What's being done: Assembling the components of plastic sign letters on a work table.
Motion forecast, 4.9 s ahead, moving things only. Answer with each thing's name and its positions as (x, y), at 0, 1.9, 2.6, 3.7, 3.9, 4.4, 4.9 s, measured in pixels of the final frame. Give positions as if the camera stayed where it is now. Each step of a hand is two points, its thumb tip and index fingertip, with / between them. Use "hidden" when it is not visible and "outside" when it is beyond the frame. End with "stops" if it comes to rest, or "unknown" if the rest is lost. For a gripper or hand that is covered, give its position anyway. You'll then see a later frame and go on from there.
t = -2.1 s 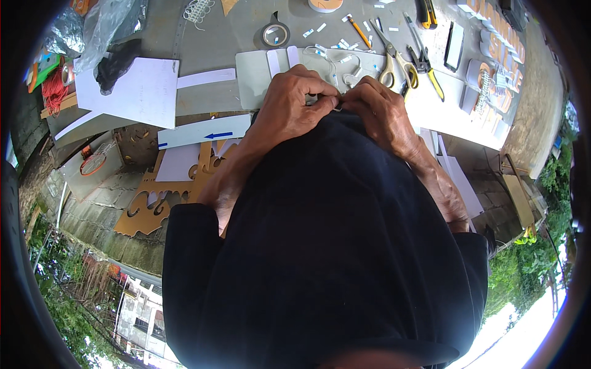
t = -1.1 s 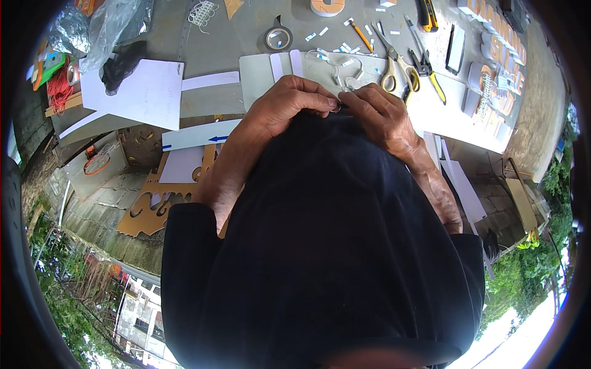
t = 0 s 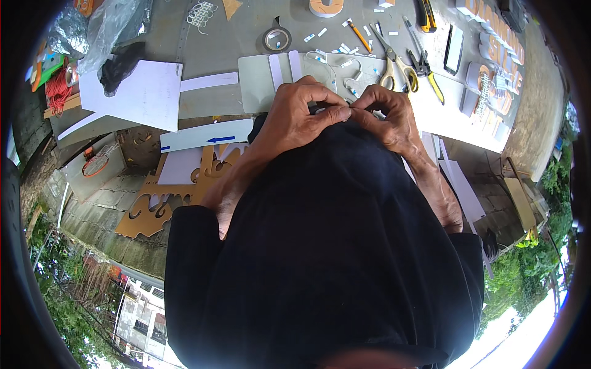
roll of black electrical tape: (277, 40) (277, 40) (278, 37) (326, 79) (329, 75) (335, 94) (347, 98)
long wired LED string: (345, 85) (337, 75) stops
left hand: (344, 112)/(344, 105) (320, 65)/(329, 55) (286, 37)/(267, 24) (323, 75)/(327, 59) (328, 85)/(332, 61) (341, 109)/(337, 85) (344, 112)/(339, 91)
right hand: (351, 114)/(356, 112) (347, 73)/(343, 60) (375, 57)/(373, 51) (334, 61)/(337, 57) (338, 62)/(342, 61) (347, 86)/(351, 83) (364, 56)/(364, 73)

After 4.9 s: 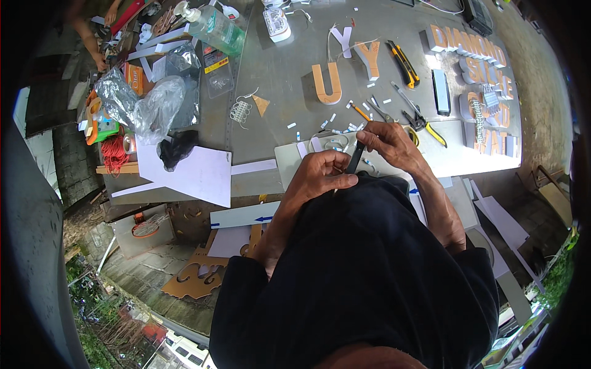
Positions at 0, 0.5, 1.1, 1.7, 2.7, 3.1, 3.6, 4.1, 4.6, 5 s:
roll of black electrical tape: (350, 169) (349, 168) (343, 155) (330, 158) (286, 182) (294, 185) (321, 184) (312, 181) (318, 186) (328, 187)
scissors with cream handles: (392, 122) (392, 122) (392, 122) (392, 122) (392, 122) (392, 122) (394, 124) (395, 129) (400, 184) (389, 187)
short white LED string: (304, 16) (304, 16) (304, 16) (307, 15) (283, 59) (275, 120) stops
left hand: (354, 180)/(351, 164) (354, 181)/(357, 152) (345, 174)/(350, 144) (331, 173)/(333, 142) (282, 179)/(287, 145) (292, 179)/(290, 141) (329, 199)/(329, 137) (322, 194)/(316, 133) (331, 200)/(329, 127) (340, 203)/(339, 123)
right hand: (358, 133)/(365, 146) (358, 126)/(361, 146) (331, 93)/(355, 108) (320, 19)/(322, 19) (303, 72)/(301, 68) (365, 101)/(364, 95) (407, 142)/(408, 129) (403, 146)/(411, 138) (412, 207)/(403, 188) (407, 212)/(398, 194)

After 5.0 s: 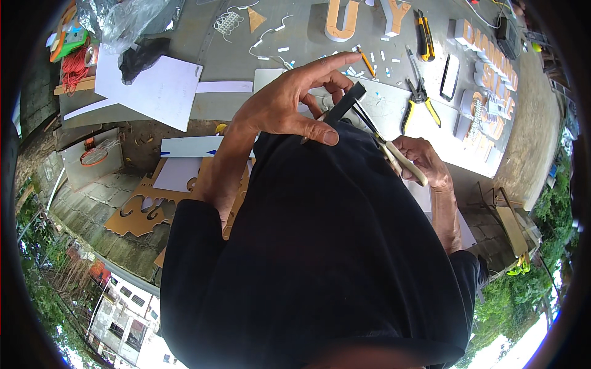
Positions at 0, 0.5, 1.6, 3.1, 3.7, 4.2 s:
roll of black electrical tape: (323, 124) (324, 125) hidden (305, 45) stops
scissors with cream handles: (385, 145) (379, 142) (390, 94) (397, 93) stops
long wired LED string: (345, 96) (345, 96) (345, 96) (344, 90) (330, 91) (327, 98)
small piece of black tape: hidden hidden hidden (380, 60) (350, 84) (337, 90)
left hand: (335, 146)/(355, 56) (336, 150)/(351, 55) (320, 43)/outside (304, 57)/(301, 53) (307, 75)/(306, 70) (325, 84)/(324, 85)
right hand: (397, 178)/(387, 156) (385, 169)/(379, 150) (392, 112)/(404, 106) (387, 66)/(379, 69) (358, 88)/(352, 91) (345, 93)/(339, 95)

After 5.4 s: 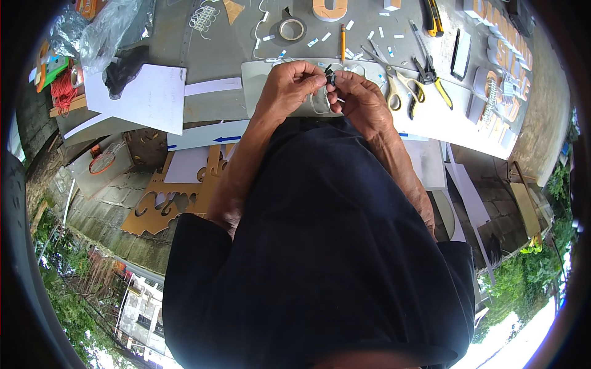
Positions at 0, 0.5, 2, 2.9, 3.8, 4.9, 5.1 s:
small piece of black tape: (330, 76) (338, 71) (327, 84) (326, 82) (324, 82) stops
left hand: (324, 77)/(323, 80) (330, 72)/(332, 70) (320, 82)/(319, 74) (318, 83)/(313, 79) stops
right hand: (342, 80)/(333, 76) (349, 75)/(340, 71) (333, 80)/(330, 79) (336, 75)/(334, 79) (337, 83)/(334, 82) (327, 91)/(329, 87) (331, 87)/(332, 84)

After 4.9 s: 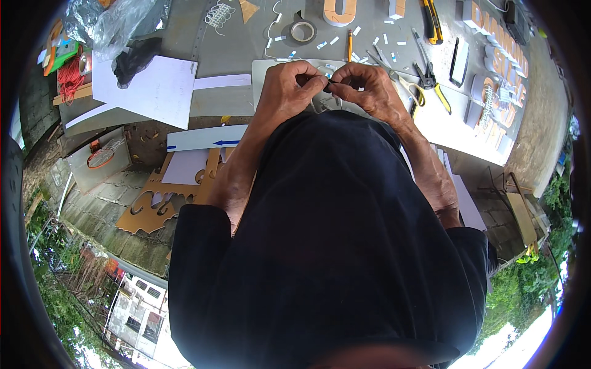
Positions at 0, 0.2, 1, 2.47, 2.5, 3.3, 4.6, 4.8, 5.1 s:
long wired LED string: (331, 95) (330, 94) (336, 96) (340, 100) (340, 100) (334, 99) (340, 83) stops
small piece of black tape: (329, 85) (330, 84) (335, 87) (336, 97) (337, 97) (333, 94) (346, 96) (346, 94) (345, 90)
left hand: (323, 81)/(319, 78) (324, 81)/(321, 79) (330, 86)/(328, 81) (330, 89)/(330, 85) (330, 89)/(330, 86) (326, 88)/(325, 88) (337, 100)/(337, 96) (339, 98)/(338, 96) (337, 89)/(338, 90)
right hand: (334, 89)/(336, 86) (338, 86)/(339, 84) (342, 85)/(340, 83) (338, 91)/(337, 93) (339, 92)/(338, 94) (344, 94)/(335, 81) (347, 99)/(348, 99) (346, 99)/(350, 99) (347, 100)/(357, 89)

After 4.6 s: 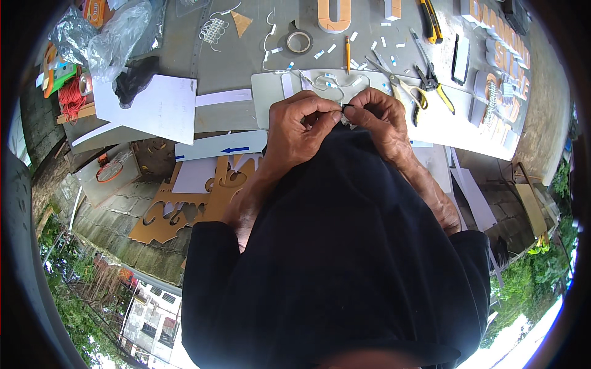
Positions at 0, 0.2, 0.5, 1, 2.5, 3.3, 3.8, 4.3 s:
right hand: (347, 111)/(348, 110) (346, 111)/(350, 110) (346, 113)/(356, 101) (356, 115)/(348, 102) (352, 114)/(347, 100) (346, 112)/(347, 103) stops

